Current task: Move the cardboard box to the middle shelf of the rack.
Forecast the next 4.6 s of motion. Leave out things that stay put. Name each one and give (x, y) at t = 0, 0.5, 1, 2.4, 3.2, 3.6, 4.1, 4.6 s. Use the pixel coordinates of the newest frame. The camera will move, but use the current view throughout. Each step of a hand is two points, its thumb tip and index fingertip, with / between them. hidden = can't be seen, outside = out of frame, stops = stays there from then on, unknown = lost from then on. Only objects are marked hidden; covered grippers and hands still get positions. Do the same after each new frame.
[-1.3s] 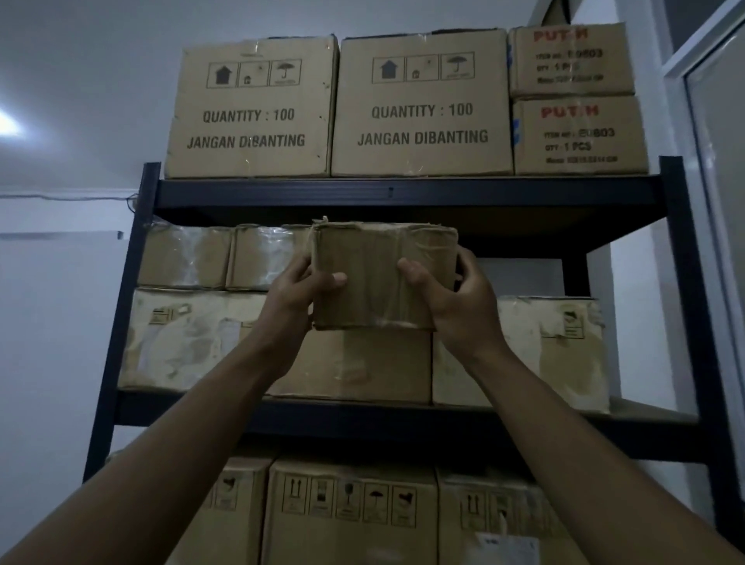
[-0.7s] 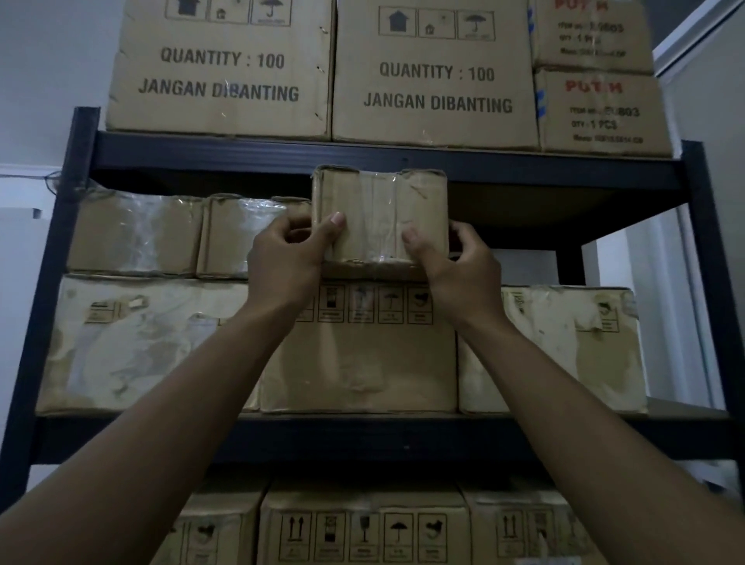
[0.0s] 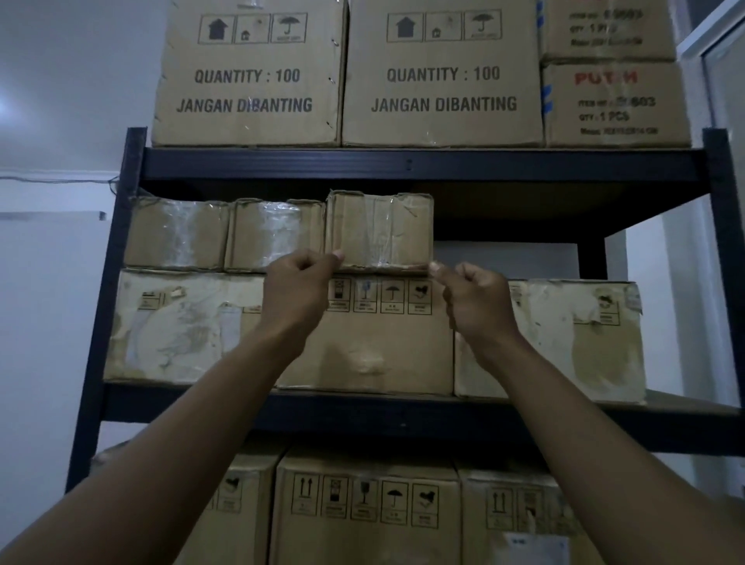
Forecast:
left hand: (335, 253)/(331, 279) (414, 371)/(375, 424) unknown
right hand: (435, 264)/(451, 291) (554, 421)/(604, 434) unknown

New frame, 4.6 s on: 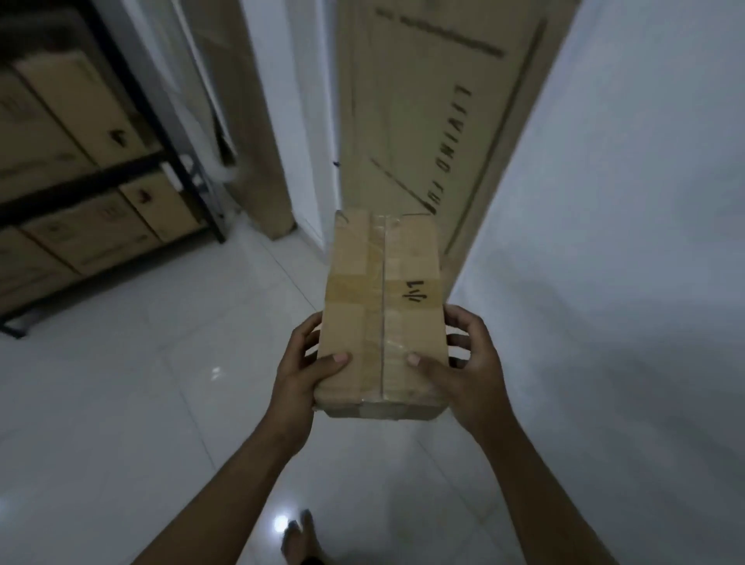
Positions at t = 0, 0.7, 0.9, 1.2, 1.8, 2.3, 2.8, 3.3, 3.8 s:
taped cardboard box with black handwritten mark: (383, 313) outside outside outside outside outside outside outside outside
left hand: (343, 357)/(328, 313) outside outside unknown
right hand: (406, 356)/(440, 308) outside outside outside outside outside outside outside outside

